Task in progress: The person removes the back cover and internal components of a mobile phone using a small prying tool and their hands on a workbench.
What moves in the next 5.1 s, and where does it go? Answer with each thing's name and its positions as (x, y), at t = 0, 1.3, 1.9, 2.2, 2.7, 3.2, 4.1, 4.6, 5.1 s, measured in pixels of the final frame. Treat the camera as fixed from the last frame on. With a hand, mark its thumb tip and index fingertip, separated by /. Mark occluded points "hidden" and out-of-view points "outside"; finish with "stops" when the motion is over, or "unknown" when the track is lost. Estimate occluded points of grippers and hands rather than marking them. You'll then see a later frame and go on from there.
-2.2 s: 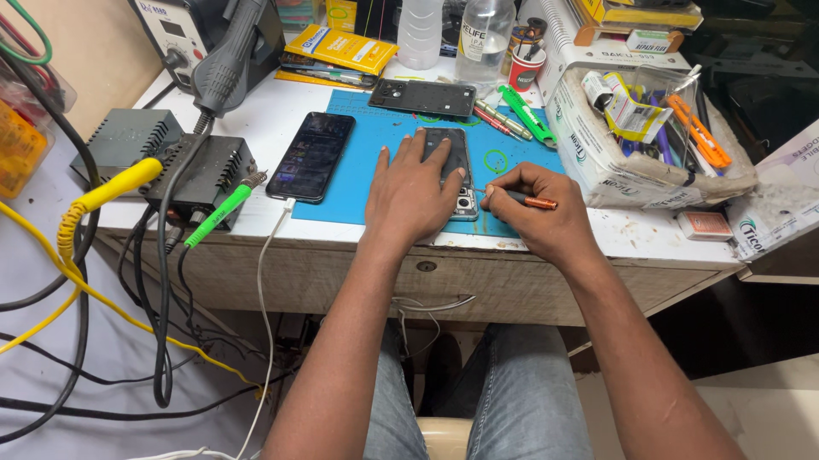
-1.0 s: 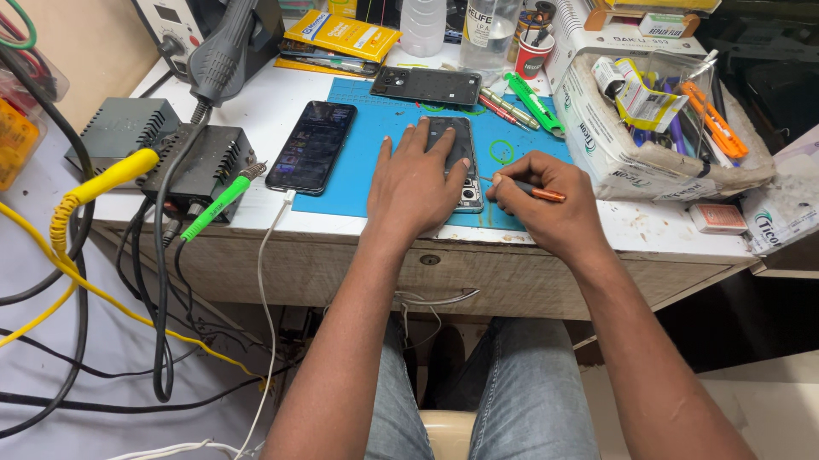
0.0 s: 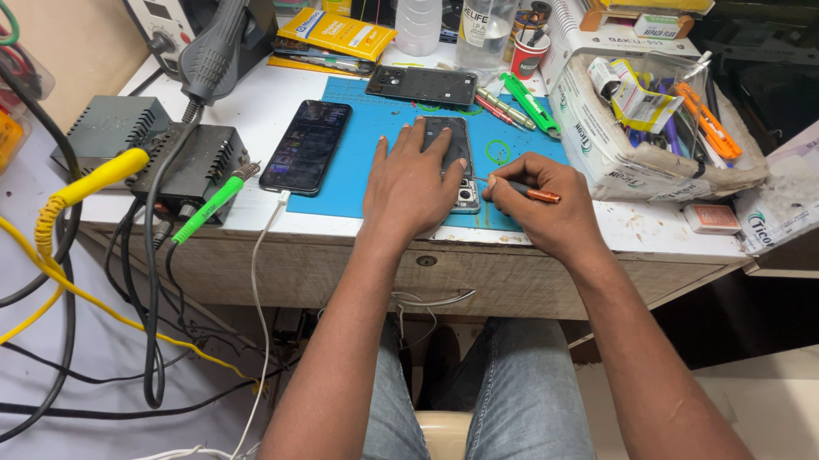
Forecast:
copper-handled prying tool: (521, 189) (521, 188) (519, 187) (520, 190) (522, 190) (523, 189) (525, 188) (525, 186) (505, 180)
right hand: (496, 184)/(494, 184) (494, 182)/(492, 182) (493, 185)/(492, 181) (493, 188)/(492, 183) (491, 188)/(492, 184) (495, 185)/(492, 182) (496, 183)/(494, 183) (496, 178)/(496, 178) (476, 182)/(478, 170)

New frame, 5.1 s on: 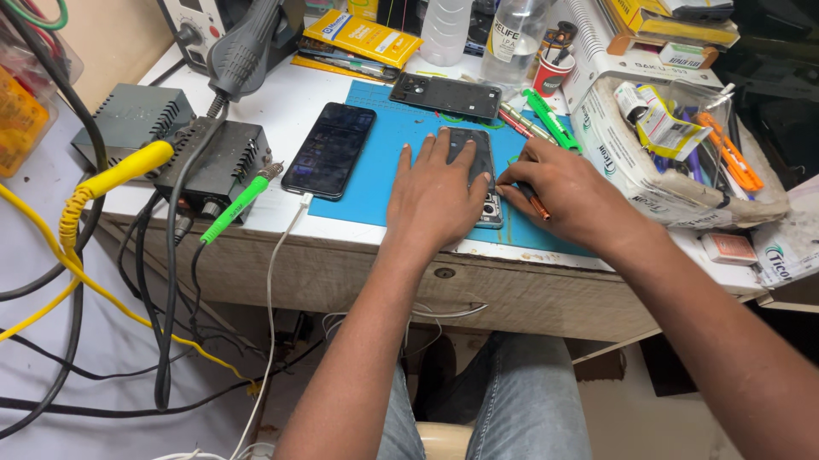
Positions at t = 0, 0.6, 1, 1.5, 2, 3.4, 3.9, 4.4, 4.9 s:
copper-handled prying tool: (530, 197) (535, 197) (571, 170) (562, 204) (546, 216) (545, 208) stops
right hand: (501, 197)/(503, 185) (517, 196)/(513, 175) (535, 177)/(540, 151) (537, 188)/(534, 177) (520, 208)/(515, 204) (522, 198)/(518, 202) stops

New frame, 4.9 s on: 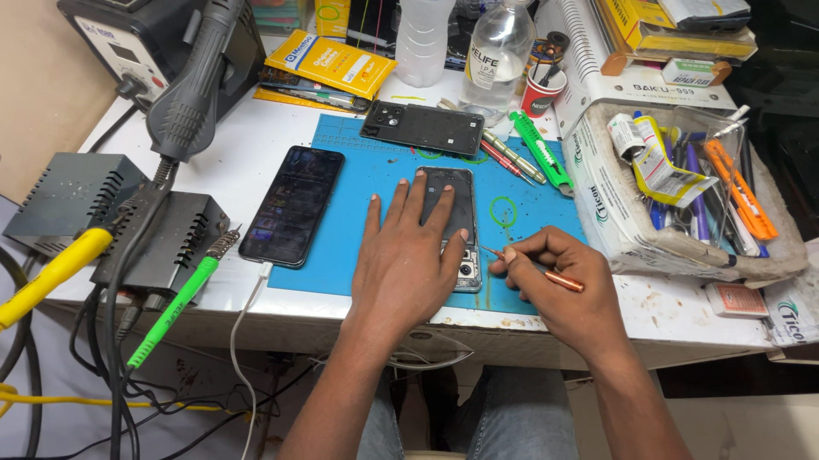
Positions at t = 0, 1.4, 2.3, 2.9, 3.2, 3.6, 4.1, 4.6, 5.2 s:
copper-handled prying tool: (537, 268) (532, 265) (533, 267) (542, 254) (524, 258) (510, 267) (515, 262) (572, 249) (533, 267)
right hand: (508, 257)/(504, 259) (508, 257)/(503, 254) (506, 256)/(503, 255) (507, 245)/(500, 230) (485, 253)/(485, 238) (475, 249)/(485, 230) (486, 257)/(491, 236) (531, 228)/(519, 208) (506, 257)/(501, 253)

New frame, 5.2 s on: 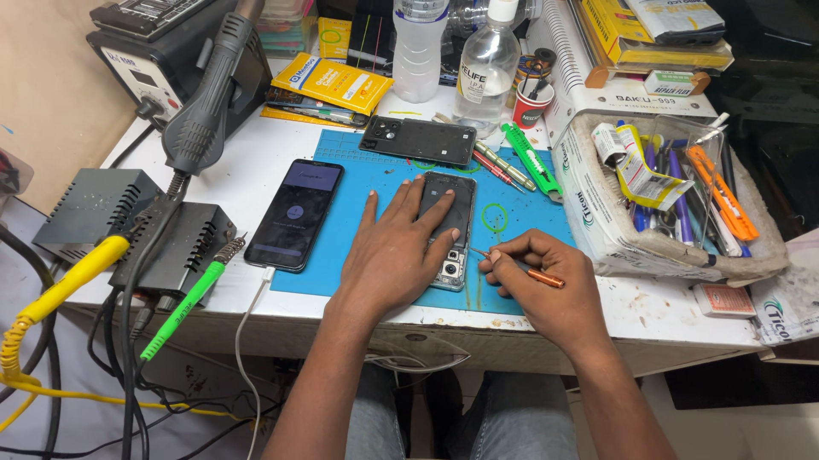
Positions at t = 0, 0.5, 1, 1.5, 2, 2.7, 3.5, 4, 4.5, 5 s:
right hand: (496, 258)/(492, 255) (494, 255)/(492, 257) (495, 255)/(491, 257) (497, 253)/(491, 256) (496, 252)/(489, 255) (497, 247)/(490, 253) (497, 244)/(490, 251) stops

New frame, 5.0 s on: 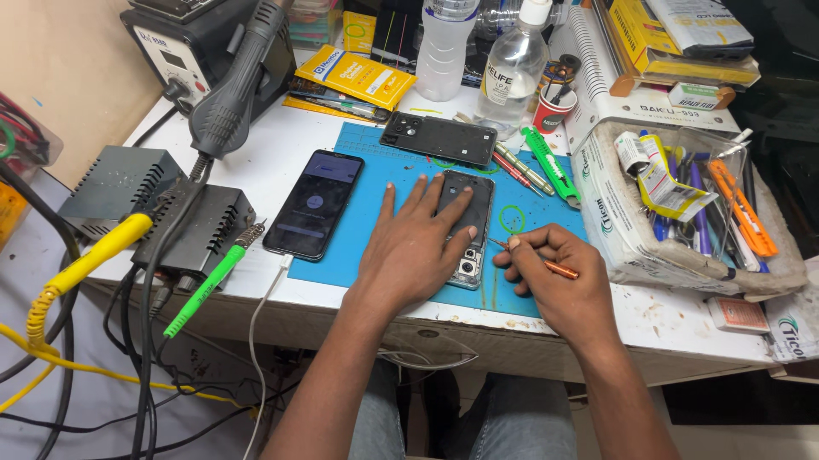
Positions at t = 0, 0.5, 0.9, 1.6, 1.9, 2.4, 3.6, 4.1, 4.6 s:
copper-handled prying tool: (539, 261) (550, 263) (551, 264) (552, 265) (553, 267) (553, 267) (554, 270) stops
left hand: (473, 230)/(463, 187) (464, 212)/(428, 155) (463, 212)/(431, 153) (462, 253)/(397, 186) (464, 253)/(399, 182) (487, 239)/(424, 166) (480, 222)/(404, 162) (468, 217)/(391, 161) (430, 176)/(350, 134)

